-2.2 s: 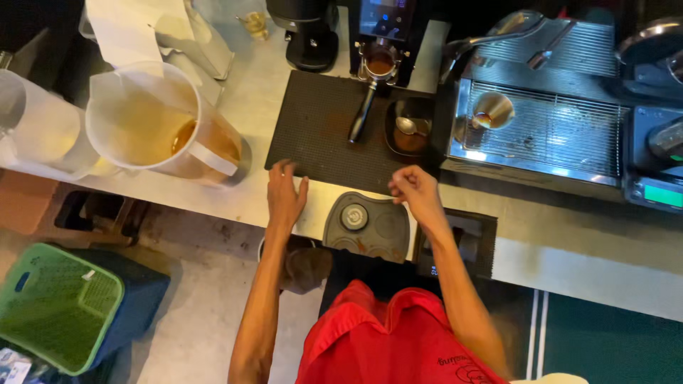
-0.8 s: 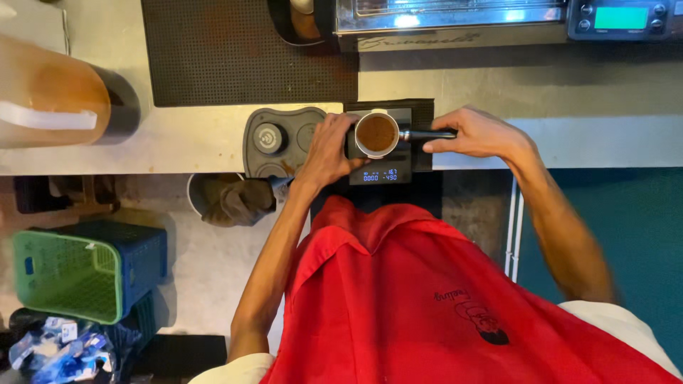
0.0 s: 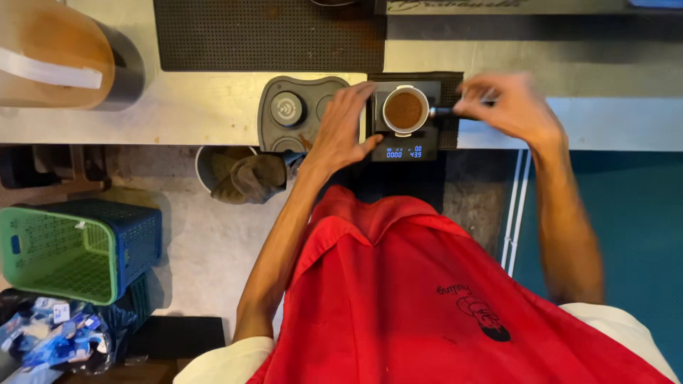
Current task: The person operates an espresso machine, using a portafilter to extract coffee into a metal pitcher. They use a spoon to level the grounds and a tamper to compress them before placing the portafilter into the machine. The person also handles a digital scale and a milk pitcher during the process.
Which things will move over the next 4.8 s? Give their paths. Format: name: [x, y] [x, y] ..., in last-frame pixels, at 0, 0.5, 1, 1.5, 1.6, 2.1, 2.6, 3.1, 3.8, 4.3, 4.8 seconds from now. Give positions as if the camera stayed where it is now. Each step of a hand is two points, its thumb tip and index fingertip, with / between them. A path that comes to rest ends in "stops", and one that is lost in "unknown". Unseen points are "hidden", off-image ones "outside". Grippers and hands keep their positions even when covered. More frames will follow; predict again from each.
portafilter with black handle: [431, 111] [439, 111] [437, 111] [429, 125] [400, 126] outside outside outside outside outside outside
silver dosing ring: [406, 109] [410, 109] [414, 111] [421, 113] [398, 107] outside outside outside outside outside outside
left hand: [379, 139]/[373, 90] [217, 146]/[219, 165] [211, 105]/[206, 106] outside outside [209, 37]/[187, 9] [214, 37]/[192, 10] [215, 34]/[193, 6] [216, 38]/[193, 10] [214, 38]/[192, 12] [208, 34]/[188, 9]
right hand: [464, 103]/[469, 91] [504, 134]/[505, 141] [483, 122]/[482, 103] [424, 142]/[432, 131] [387, 143]/[397, 137] outside outside outside outside outside outside

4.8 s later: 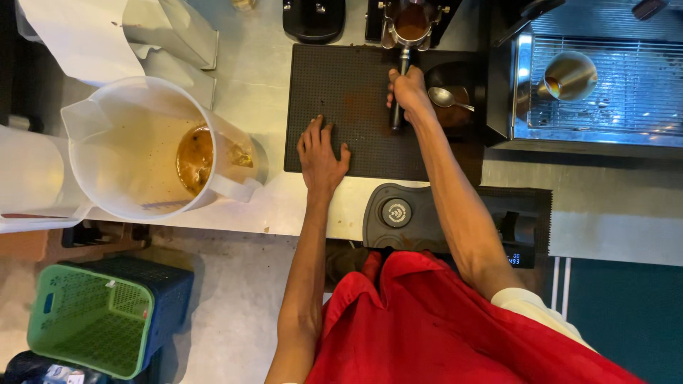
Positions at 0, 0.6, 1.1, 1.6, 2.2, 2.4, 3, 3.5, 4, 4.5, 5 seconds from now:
portafilter with black handle: [406, 54] [405, 56] [405, 56] [406, 55] [407, 56] [405, 54] [408, 70] [515, 233] [539, 234] [553, 232] [553, 232]
silver dosing ring: [412, 22] [410, 26] [411, 27] [412, 25] [411, 26] [411, 23] [415, 39] [496, 216] [517, 229] [526, 227] [526, 227]
black square bowl: [452, 98] [452, 98] [452, 98] [452, 98] [452, 98] [452, 98] [452, 98] [452, 98] [452, 98] [452, 98] [426, 130]
metal spoon: [449, 100] [449, 100] [449, 100] [449, 100] [449, 100] [449, 100] [449, 100] [449, 100] [445, 108] [441, 116] [437, 124]
left hand: [344, 147]/[331, 127] [343, 145]/[331, 127] [342, 146]/[331, 127] [343, 145]/[332, 127] [343, 145]/[331, 127] [343, 145]/[331, 128] [345, 148]/[332, 128] [357, 154]/[351, 134] [500, 249]/[504, 206] [433, 139]/[412, 131] [392, 134]/[385, 142]
right hand: [392, 71]/[392, 76] [392, 72]/[393, 75] [392, 72]/[394, 75] [392, 71]/[396, 76] [394, 71]/[397, 75] [391, 69]/[396, 75] [396, 89]/[397, 95] [499, 245]/[522, 255] [547, 246]/[560, 245] [675, 259]/[674, 266] [502, 270]/[497, 269]

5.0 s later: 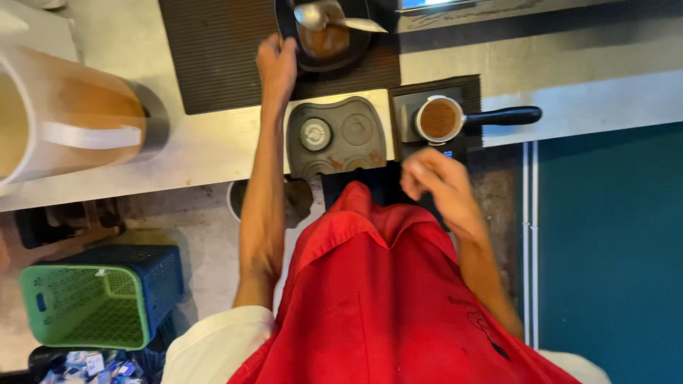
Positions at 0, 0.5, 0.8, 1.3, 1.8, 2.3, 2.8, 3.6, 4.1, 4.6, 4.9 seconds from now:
portafilter with black handle: [470, 118] [470, 118] [470, 118] [470, 118] [470, 118] [470, 118] [470, 118] [470, 118] [466, 125] [369, 198] [369, 192]
silver dosing ring: [440, 118] [440, 118] [440, 118] [440, 118] [440, 118] [440, 118] [440, 118] [440, 118] [441, 122] [350, 181] [362, 168]
black square bowl: [324, 30] [278, 100] [306, 106] [349, 124] [362, 120] [370, 122] [372, 134] [323, 55] [367, 58] stops
metal spoon: [333, 19] [294, 98] [302, 108] [486, 139] [518, 139] [492, 141] [450, 142] [335, 66] hidden hidden hidden
left hand: [290, 44]/[284, 56] [252, 129]/[245, 121] [271, 134]/[273, 103] [313, 136]/[305, 102] [323, 139]/[325, 105] [328, 143]/[329, 111] [333, 147]/[330, 112] [281, 76]/[288, 70] [317, 89]/[301, 74] [365, 233]/[362, 214] [388, 242]/[388, 219]
right hand: [409, 166]/[407, 168] [321, 111]/[330, 103] [314, 121]/[311, 116] [512, 144]/[500, 140] [570, 148]/[548, 143] [544, 163]/[528, 155] [501, 146]/[484, 141] [484, 140]/[479, 137] [478, 130]/[477, 113] [379, 213]/[382, 203] [371, 212]/[375, 204]

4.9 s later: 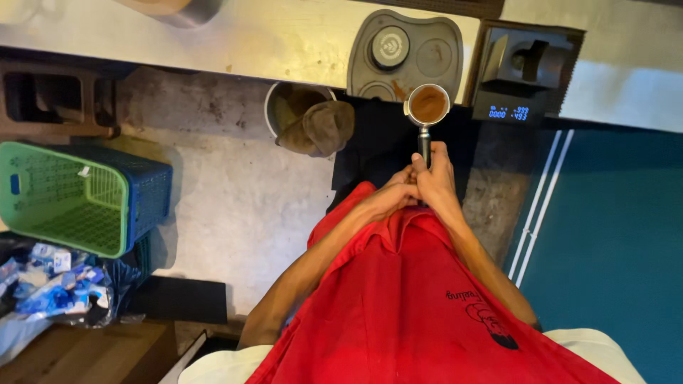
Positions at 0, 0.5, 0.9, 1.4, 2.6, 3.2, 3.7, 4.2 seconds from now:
portafilter with black handle: [425, 133] [422, 144] [418, 141] [412, 137] [368, 132] [369, 136] [364, 139] [366, 131]
silver dosing ring: [428, 103] [434, 116] [431, 112] [418, 110] [441, 59] stops
round coffee distributor tamper: [390, 46] [390, 46] [390, 46] [390, 46] [381, 96] [374, 108] [375, 104] [387, 46]
left hand: [426, 195]/[429, 173] [421, 172]/[417, 184] [419, 169]/[413, 182] [416, 163]/[410, 177] [373, 159]/[368, 171] [376, 162]/[372, 175] [375, 160]/[367, 173] [374, 159]/[365, 168]
right hand: [420, 156]/[425, 150] [414, 127]/[449, 85] [413, 127]/[442, 88] [416, 133]/[418, 100] [393, 118]/[358, 91] [380, 126]/[366, 106] [363, 116]/[371, 89] [370, 61]/[382, 22]

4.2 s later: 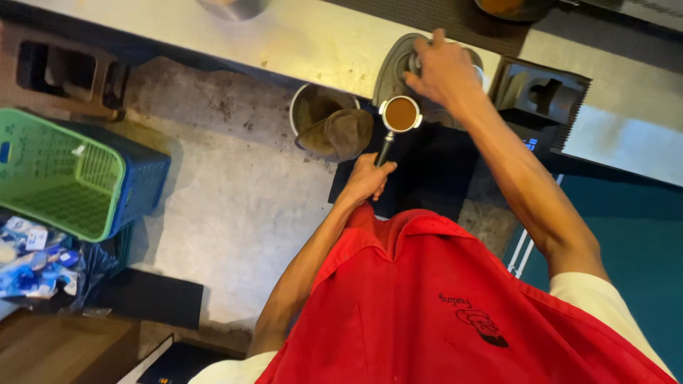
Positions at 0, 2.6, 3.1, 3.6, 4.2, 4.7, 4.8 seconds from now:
portafilter with black handle: [390, 138] outside [558, 54] outside outside outside outside
right hand: [404, 74]/[421, 40] outside [557, 60]/[527, 69] outside outside outside outside

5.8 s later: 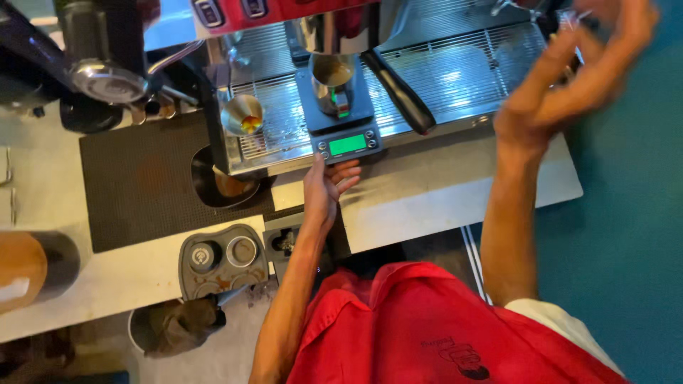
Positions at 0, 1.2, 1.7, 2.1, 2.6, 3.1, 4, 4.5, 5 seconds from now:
portafilter with black handle: hidden [454, 65] [477, 51] [469, 47] [506, 156] [325, 320] [190, 334] [206, 365] [162, 350]
brown and yellow cloth: [185, 326] [185, 326] [185, 326] [185, 326] [185, 326] [190, 329] outside [143, 355] [120, 338]
left hand: [321, 156]/[338, 159] [379, 224]/[387, 221] [372, 244]/[380, 243] [366, 255]/[373, 254] [311, 283]/[320, 289] [170, 346]/[163, 347] outside outside/[116, 374] [112, 375]/[116, 356]
right hand: [555, 46]/[572, 7] [425, 81]/[426, 77] [461, 72]/[460, 64] [453, 62]/[454, 52] [503, 141]/[505, 145] [311, 357]/[321, 357] [192, 350]/[193, 343] [184, 368]/[181, 378] [142, 371]/[150, 374]

